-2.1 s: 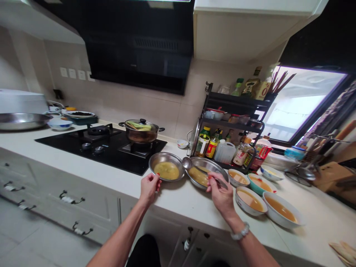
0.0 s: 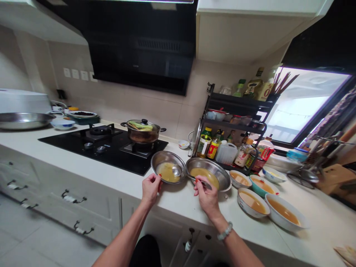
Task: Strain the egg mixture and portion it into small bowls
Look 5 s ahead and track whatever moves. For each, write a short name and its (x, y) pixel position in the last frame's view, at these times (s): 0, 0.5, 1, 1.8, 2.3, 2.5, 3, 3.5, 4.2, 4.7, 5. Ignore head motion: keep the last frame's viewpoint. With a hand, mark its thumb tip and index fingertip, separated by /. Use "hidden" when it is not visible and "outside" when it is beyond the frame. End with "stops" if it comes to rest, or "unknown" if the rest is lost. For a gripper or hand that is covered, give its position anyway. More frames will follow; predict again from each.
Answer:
metal ladle with dark handle: (191, 179) (192, 179) (210, 173) (193, 179) (190, 178) (192, 179) (210, 175) (224, 182) (190, 181) (195, 179) (199, 175)
right hand: (197, 181)/(195, 178) (202, 174)/(202, 177) (223, 173)/(225, 174) (201, 186)/(198, 181) (199, 176)/(199, 178) (202, 175)/(203, 177) (221, 174)/(224, 175) (230, 187)/(229, 183) (196, 182)/(194, 181) (205, 176)/(205, 178) (211, 173)/(213, 174)

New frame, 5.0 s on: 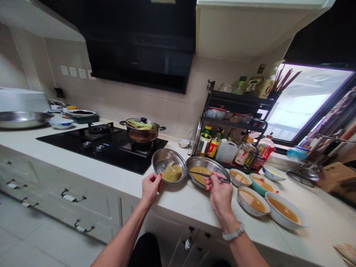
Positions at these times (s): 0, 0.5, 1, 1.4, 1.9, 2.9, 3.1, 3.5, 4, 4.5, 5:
metal ladle with dark handle: (199, 174) (223, 177) (197, 178) (190, 178) (195, 176) (219, 176) (210, 174) (199, 177) (191, 179) (199, 174) (221, 176)
right hand: (211, 172)/(213, 173) (232, 176)/(231, 176) (202, 182)/(200, 178) (200, 176)/(200, 178) (207, 174)/(209, 175) (225, 179)/(224, 176) (218, 180)/(216, 177) (205, 183)/(203, 179) (201, 178)/(200, 179) (211, 173)/(213, 174) (228, 177)/(228, 176)

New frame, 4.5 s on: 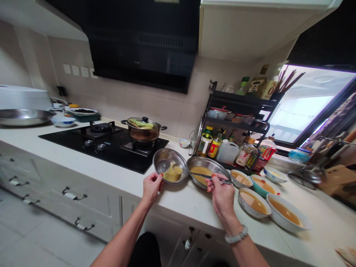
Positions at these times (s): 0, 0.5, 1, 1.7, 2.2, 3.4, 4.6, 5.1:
metal ladle with dark handle: (200, 174) (222, 177) (198, 179) (193, 180) (199, 177) (223, 175) (194, 180) (213, 173)
right hand: (213, 174)/(214, 174) (230, 178)/(229, 177) (206, 183)/(203, 180) (203, 178)/(204, 179) (211, 176)/(213, 176) (232, 174)/(233, 175) (204, 177)/(205, 178) (226, 172)/(227, 174)

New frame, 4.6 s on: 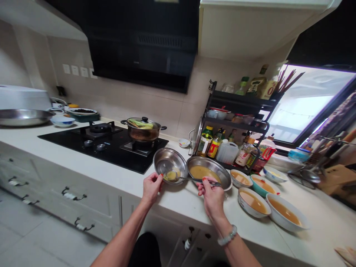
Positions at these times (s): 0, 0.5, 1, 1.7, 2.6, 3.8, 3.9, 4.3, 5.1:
metal ladle with dark handle: (194, 179) (212, 173) (221, 180) (189, 179) (195, 178) (215, 179) (214, 180) (216, 179) (191, 180)
right hand: (203, 177)/(205, 178) (226, 172)/(227, 173) (226, 188)/(223, 184) (192, 186)/(188, 183) (209, 177)/(210, 177) (222, 184)/(221, 181) (220, 186)/(219, 182) (220, 188)/(215, 184) (200, 181)/(198, 181)

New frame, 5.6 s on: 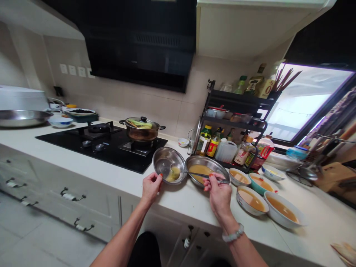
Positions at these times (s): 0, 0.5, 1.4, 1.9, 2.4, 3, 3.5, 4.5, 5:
metal ladle with dark handle: (197, 175) (221, 176) (186, 179) (192, 176) (221, 172) (208, 177) (186, 180) (222, 175) (216, 177)
right hand: (210, 173)/(212, 174) (229, 178)/(227, 176) (193, 182)/(191, 180) (202, 172)/(203, 174) (232, 170)/(233, 171) (218, 183)/(214, 179) (194, 184)/(192, 181) (232, 172)/(234, 174) (221, 184)/(219, 179)

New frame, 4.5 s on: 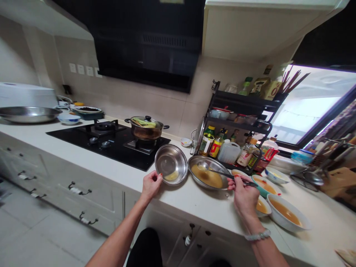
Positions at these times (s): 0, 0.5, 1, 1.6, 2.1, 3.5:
metal ladle with dark handle: (225, 175) (219, 177) (196, 174) (190, 179) (204, 173) (194, 179)
right hand: (235, 173)/(237, 175) (224, 184)/(221, 179) (202, 185)/(199, 180) (200, 174)/(202, 177) (214, 169)/(217, 171) (200, 184)/(198, 180)

